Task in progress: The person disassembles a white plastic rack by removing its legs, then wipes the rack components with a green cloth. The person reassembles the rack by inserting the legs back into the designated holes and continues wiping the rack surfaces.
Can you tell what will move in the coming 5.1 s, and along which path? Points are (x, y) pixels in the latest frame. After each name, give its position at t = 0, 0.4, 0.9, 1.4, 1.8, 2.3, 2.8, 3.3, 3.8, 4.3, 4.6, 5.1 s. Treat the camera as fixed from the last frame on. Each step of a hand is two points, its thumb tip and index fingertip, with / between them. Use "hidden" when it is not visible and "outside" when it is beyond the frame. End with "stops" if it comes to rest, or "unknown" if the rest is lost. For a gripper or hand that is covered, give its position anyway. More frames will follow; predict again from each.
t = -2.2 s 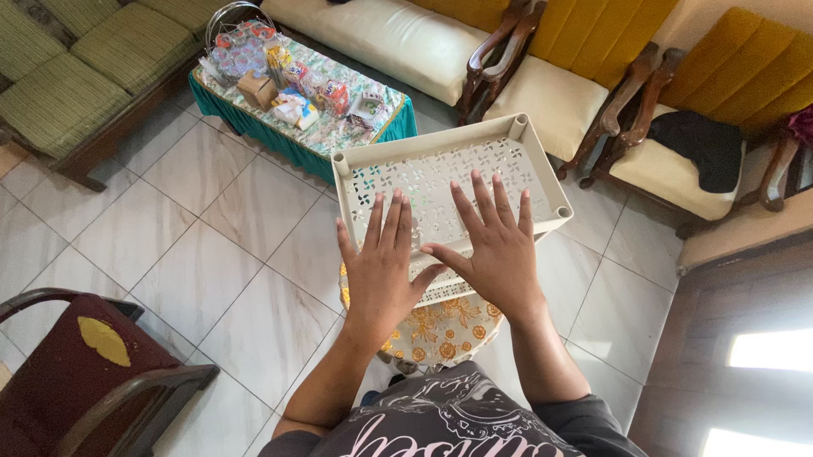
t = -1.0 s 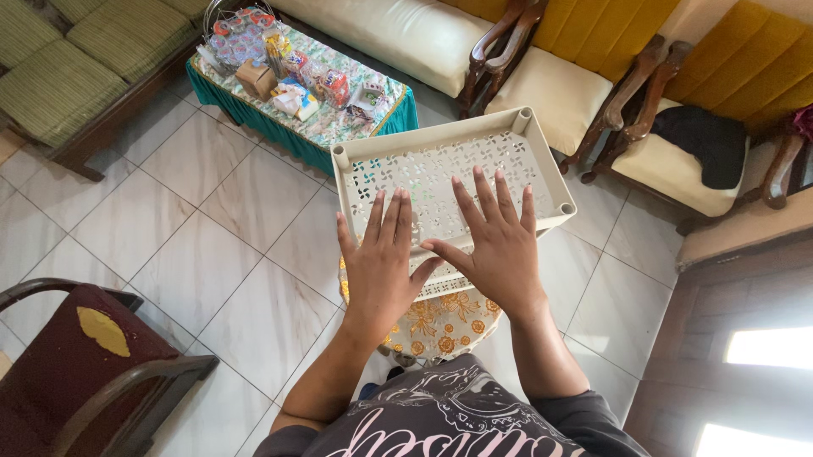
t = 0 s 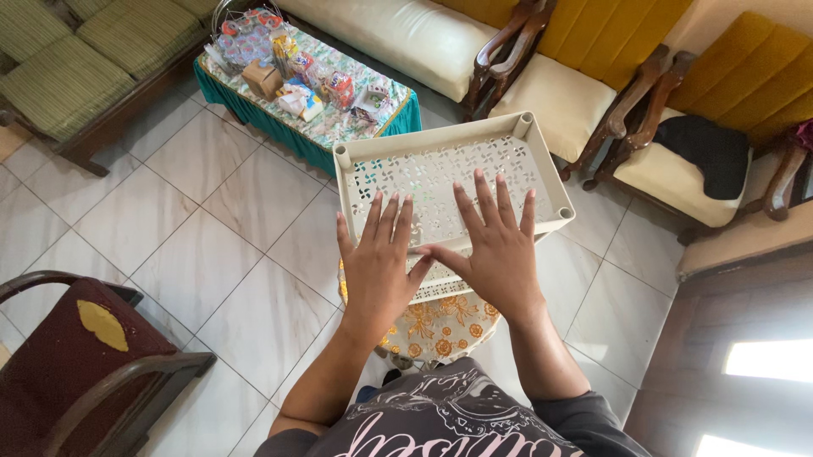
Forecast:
white perforated plastic tray: (451, 188) (451, 188) (470, 181) (442, 172) (438, 173) (439, 170) (429, 164) (436, 171) (435, 169) (431, 175) (421, 171) (428, 174)
white plastic tiered rack: (440, 284) (440, 284) (440, 284) (367, 269) (367, 268) (366, 271) hidden hidden hidden hidden (417, 267) (417, 267)
left hand: (433, 254)/(407, 198) (423, 264)/(412, 200) (408, 269)/(349, 219) (367, 262)/(392, 254) (359, 257)/(382, 266) (357, 263)/(386, 263) (326, 186)/(332, 181) (335, 170)/(336, 144) (335, 159)/(344, 153) (332, 155)/(345, 144) (311, 98)/(323, 92) (515, 205)/(508, 189)
right hand: (424, 250)/(459, 184) (419, 261)/(442, 191) (413, 261)/(420, 224) (365, 261)/(388, 246) (360, 256)/(381, 245) (365, 255)/(381, 243) (355, 251)/(377, 221) (304, 140)/(349, 144) (314, 129)/(358, 138) (336, 129)/(368, 126) (453, 117)/(457, 101) (555, 166)/(551, 163)

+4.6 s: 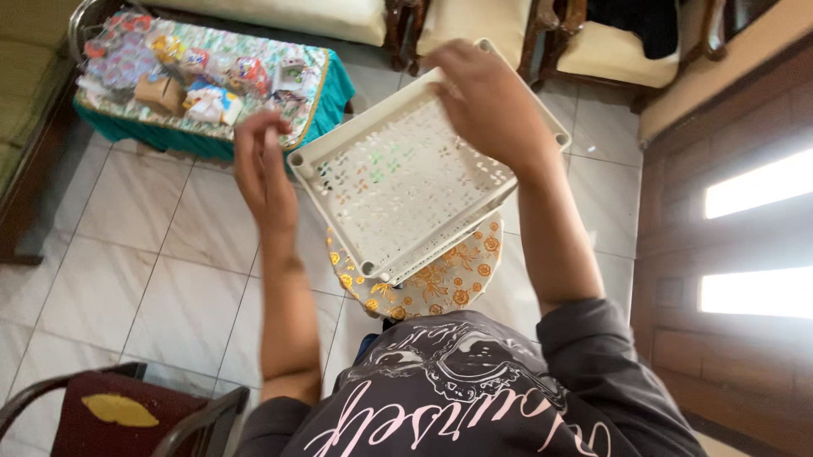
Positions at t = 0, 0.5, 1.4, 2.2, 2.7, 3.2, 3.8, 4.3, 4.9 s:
white perforated plastic tray: (422, 163) (426, 158) (456, 146) (500, 135) (533, 109) (594, 56) (557, 134) (577, 195) (496, 261)
white plastic tiered rack: (438, 248) (438, 248) (491, 227) hidden hidden (488, 197) stops
left hand: (269, 132)/(278, 117) (536, 161)/(522, 144) (580, 146)/(568, 141) (606, 161)/(612, 147) (635, 146)/(637, 128) (682, 135)/(656, 121) (465, 155)/(436, 120) (516, 259)/(493, 207) (403, 289)/(354, 276)
right hand: (436, 89)/(434, 67) (567, 101)/(558, 96) (566, 156)/(561, 151) (528, 177)/(513, 170) (560, 204)/(591, 148) (531, 195)/(572, 145) (603, 186)/(627, 115) (584, 200)/(574, 170) (548, 257)/(550, 244)

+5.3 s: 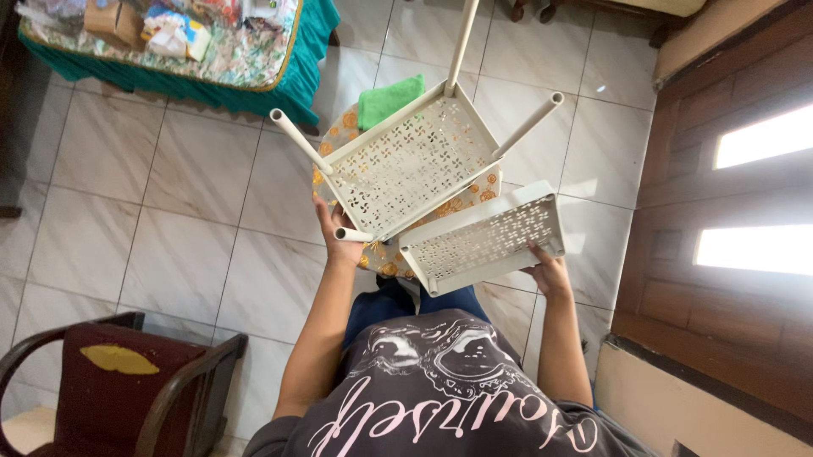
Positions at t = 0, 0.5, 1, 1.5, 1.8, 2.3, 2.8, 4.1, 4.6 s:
white perforated plastic tray: (483, 241) (458, 227) (453, 222) (446, 216) stops
white plastic tiered rack: (409, 161) (390, 155) (373, 153) (373, 157) (379, 161) (378, 165) (391, 152) (383, 167) (386, 162)
white plastic tube leg: (527, 127) (527, 127) (527, 127) (527, 127) (527, 127) (527, 127) (477, 100) (538, 101) (464, 204)
left hand: (322, 204)/(353, 194) (322, 183)/(326, 181) (309, 189)/(314, 187) (314, 205)/(318, 201) (324, 208)/(325, 205) (324, 212)/(329, 208) (418, 211)/(405, 197) (474, 146)/(468, 127) (472, 147)/(477, 126)
right hand: (530, 243)/(532, 232) (500, 224)/(501, 219) (488, 213)/(487, 215) (481, 199)/(478, 205) (484, 192)/(487, 198) (490, 134)/(496, 142) (495, 78)/(475, 87) (586, 59)/(559, 77) (486, 155)/(479, 171)

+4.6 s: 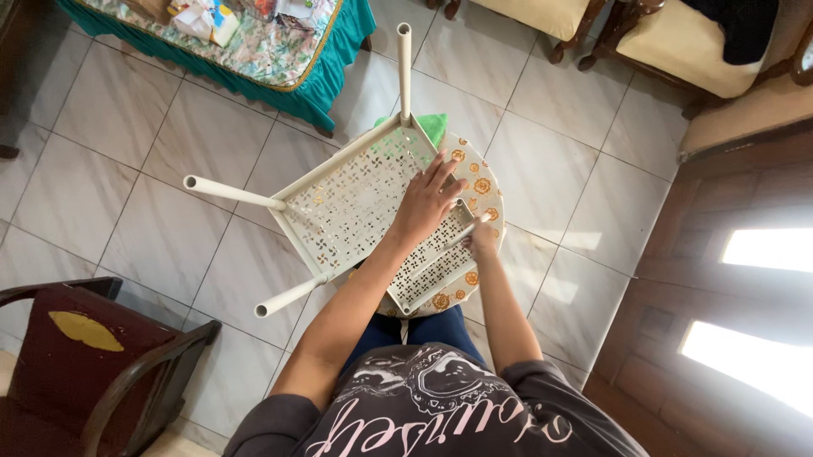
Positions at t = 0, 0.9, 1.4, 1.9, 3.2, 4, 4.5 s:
white plastic tiered rack: (362, 198) (361, 191) (351, 202) (343, 205) (382, 185) stops
white plastic tube leg: (447, 248) (444, 278) (444, 284) stops
white plastic tube leg: (405, 75) (405, 75) (405, 75) (376, 78) (498, 160) (506, 241) (473, 267)
left hand: (456, 202)/(464, 183) (461, 195)/(462, 173) (407, 143)/(372, 119) (389, 126)/(382, 110) (442, 200)/(446, 183) (459, 261)/(457, 251) (443, 279)/(444, 263)
right hand: (479, 205)/(468, 219) (452, 199)/(457, 206) (425, 105)/(435, 97) (373, 68)/(372, 71) (516, 163)/(489, 157) (519, 233)/(513, 229) (486, 247)/(482, 251)

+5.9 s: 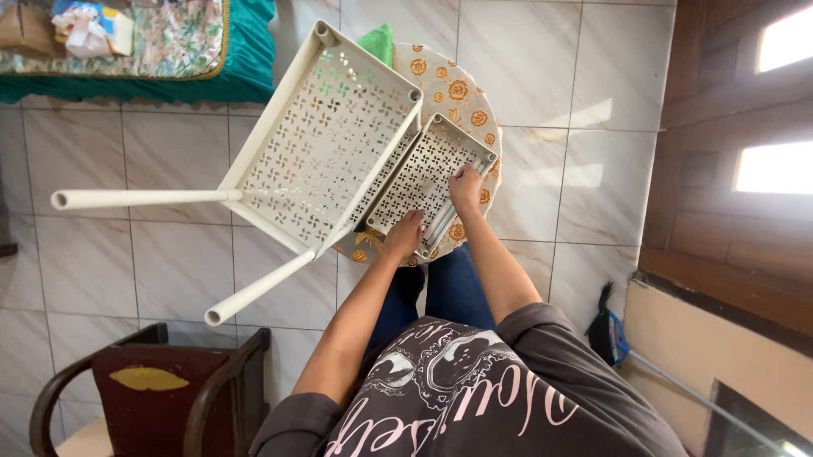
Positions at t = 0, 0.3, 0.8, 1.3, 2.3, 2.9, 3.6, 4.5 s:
white plastic tiered rack: (324, 140) (324, 140) (324, 140) (384, 143) (391, 132) (389, 128) (377, 140) (396, 119)
white plastic tube leg: (448, 203) (467, 245) stops
white plastic tube leg: (260, 286) (260, 286) (260, 286) (382, 272) (381, 256) (382, 258) (379, 267) (507, 180)
left hand: (421, 226)/(424, 208) (418, 226)/(421, 206) (389, 298)/(389, 294) (399, 297)/(366, 299) (385, 267)/(380, 255) (388, 258)/(378, 251) (390, 264)/(381, 259) (502, 230)/(497, 216)
right hand: (450, 170)/(458, 171) (442, 154)/(449, 157) (392, 208)/(398, 203) (376, 393)/(357, 357) (349, 340)/(358, 323) (344, 343)/(371, 316) (332, 365)/(364, 337) (530, 171)/(524, 158)

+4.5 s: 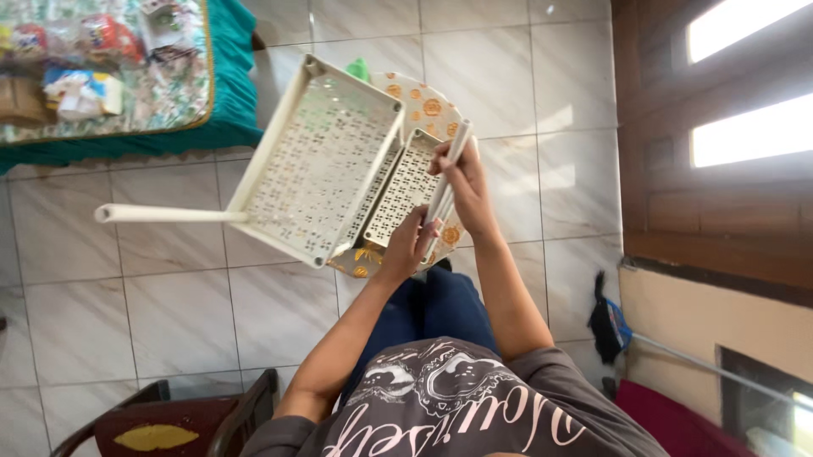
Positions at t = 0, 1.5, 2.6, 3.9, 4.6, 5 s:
white plastic tiered rack: (318, 161) (318, 161) (318, 161) (297, 96) (302, 92) (314, 98)
white plastic tube leg: (171, 215) (171, 215) (171, 215) (130, 107) (154, 113) (153, 113)
left hand: (436, 224)/(432, 213) (432, 216)/(430, 205) (246, 193)/(190, 184) (203, 135)/(208, 122) (215, 136)/(225, 136) (233, 144)/(234, 146)
right hand: (441, 166)/(437, 156) (440, 188)/(451, 185) (213, 178)/(220, 150) (99, 107)/(108, 101) (112, 107)/(138, 114) (109, 106)/(137, 117)

